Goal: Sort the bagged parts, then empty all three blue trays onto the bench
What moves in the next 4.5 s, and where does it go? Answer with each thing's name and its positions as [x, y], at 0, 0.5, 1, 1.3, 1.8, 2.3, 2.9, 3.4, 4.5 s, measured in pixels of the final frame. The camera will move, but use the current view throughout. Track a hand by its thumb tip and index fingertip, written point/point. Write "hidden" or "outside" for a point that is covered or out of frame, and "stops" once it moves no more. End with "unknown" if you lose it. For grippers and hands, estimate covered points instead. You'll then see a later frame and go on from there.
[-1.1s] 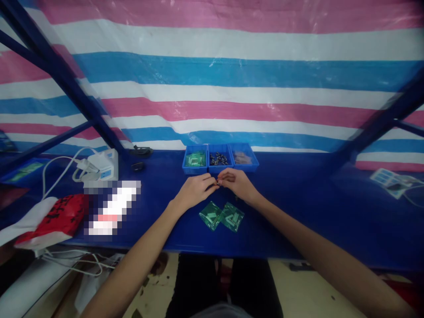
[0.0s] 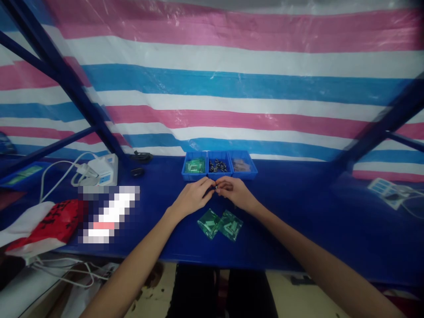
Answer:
green plastic bag of parts: [209, 223] [209, 223] [209, 223] [209, 223] [209, 223] [209, 223] [209, 223] [209, 223] [205, 195]
left hand: [213, 191]/[216, 187] [214, 190]/[215, 186] [215, 189]/[216, 187] [216, 191]/[215, 189] [217, 191]/[215, 191] [216, 190]/[216, 188] [213, 185]/[214, 182] [219, 205]/[214, 200] [206, 189]/[209, 185]
right hand: [216, 192]/[216, 185] [214, 189]/[216, 190] [217, 186]/[218, 194] [218, 189]/[219, 193] [218, 190]/[215, 188] [218, 186]/[220, 191] [220, 175]/[219, 175] [230, 211]/[227, 205] [223, 206]/[207, 203]

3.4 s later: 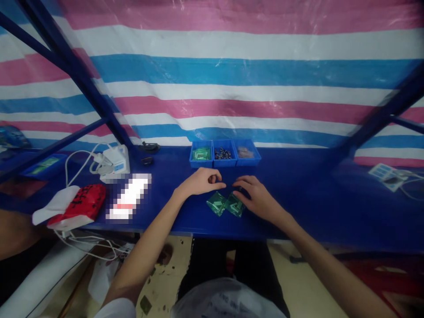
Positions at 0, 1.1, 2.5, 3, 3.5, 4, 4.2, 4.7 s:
green plastic bag of parts: [217, 203] [212, 179] [221, 173] [225, 172] [226, 171] [228, 172] [224, 172] [226, 168]
left hand: [226, 186]/[221, 183] [213, 173]/[216, 170] [218, 165]/[218, 166] [221, 177]/[222, 162] [222, 172]/[222, 171] [226, 181]/[227, 167] [221, 174]/[226, 170] [226, 178]/[227, 162]
right hand: [235, 192]/[232, 187] [229, 187]/[214, 185] [229, 174]/[221, 169] [228, 170]/[228, 164] [227, 173]/[225, 171] [227, 172]/[232, 177] [228, 168]/[228, 176] [231, 167]/[229, 166]

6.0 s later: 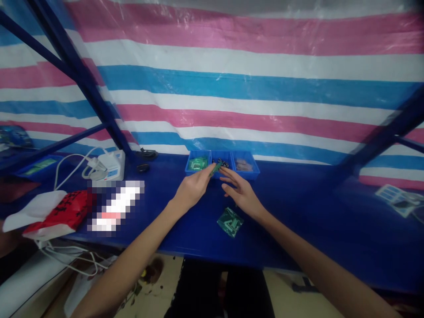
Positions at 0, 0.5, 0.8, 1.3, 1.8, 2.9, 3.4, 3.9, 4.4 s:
green plastic bag of parts: [218, 166] [203, 162] [197, 163] stops
small dark metal fastener: [236, 204] [236, 204] [234, 199] [232, 192] [229, 185] [227, 183] [228, 183] hidden hidden
left hand: [209, 178]/[216, 165] [202, 160]/[201, 159] [214, 170]/[218, 169] [224, 191]/[225, 192] [228, 193]/[224, 190] [224, 187]/[224, 190] [228, 186]/[228, 186] [229, 185]/[230, 184] [227, 180]/[229, 179]
right hand: [223, 185]/[221, 168] [228, 182]/[225, 179] [234, 203]/[231, 199] [235, 198]/[233, 200] [233, 185]/[231, 186] [228, 184]/[229, 182] [227, 185]/[228, 186] [229, 180]/[230, 186] [229, 181]/[229, 188]

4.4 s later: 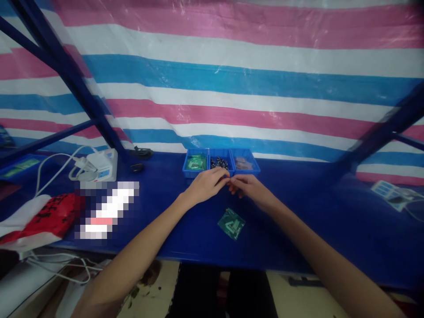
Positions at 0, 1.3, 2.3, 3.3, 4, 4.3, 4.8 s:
green plastic bag of parts: [231, 223] [231, 223] [231, 223] [231, 223] [231, 221] [231, 215] [231, 215]
left hand: [227, 179]/[230, 179] [226, 178]/[225, 185] [228, 181]/[226, 182] [230, 214]/[232, 206] [224, 202]/[226, 202] [223, 194]/[225, 195] [224, 188]/[228, 187]
right hand: [230, 180]/[230, 188] [229, 180]/[230, 183] [231, 177]/[231, 176] [234, 207]/[237, 203] [235, 217]/[242, 210] [232, 206]/[236, 203] [229, 193]/[232, 197]

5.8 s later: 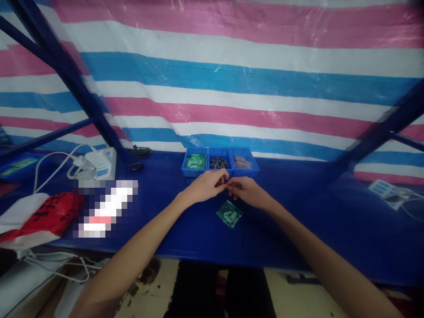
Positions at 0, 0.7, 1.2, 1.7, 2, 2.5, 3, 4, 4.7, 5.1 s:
right hand: [229, 187]/[226, 191] [228, 189]/[228, 189] [227, 184]/[229, 188] [228, 182]/[231, 187] [229, 180]/[233, 189] [230, 179]/[231, 184] [229, 180]/[229, 185] [227, 178]/[228, 185] [227, 179]/[227, 183] [226, 180]/[232, 183]

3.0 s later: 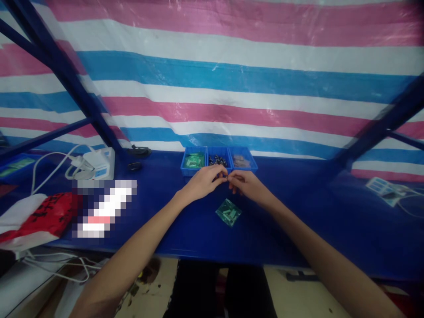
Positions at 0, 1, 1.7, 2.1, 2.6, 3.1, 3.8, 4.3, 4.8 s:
green plastic bag of parts: [229, 212] [229, 212] [229, 212] [229, 212] [229, 212] [227, 211] [227, 197] [232, 183] [228, 177]
left hand: [226, 179]/[227, 177] [227, 177]/[227, 179] [228, 179]/[228, 178] [225, 178]/[226, 177] [215, 168]/[217, 165] [222, 182]/[222, 181] [222, 181]/[221, 182] [220, 180]/[228, 177] [225, 179]/[221, 179]
right hand: [227, 178]/[228, 184] [226, 176]/[227, 184] [226, 177]/[226, 181] [224, 178]/[231, 182] [231, 158]/[230, 155] [228, 212]/[226, 200] [229, 189]/[232, 188] [233, 174]/[237, 173] [233, 170]/[228, 177]

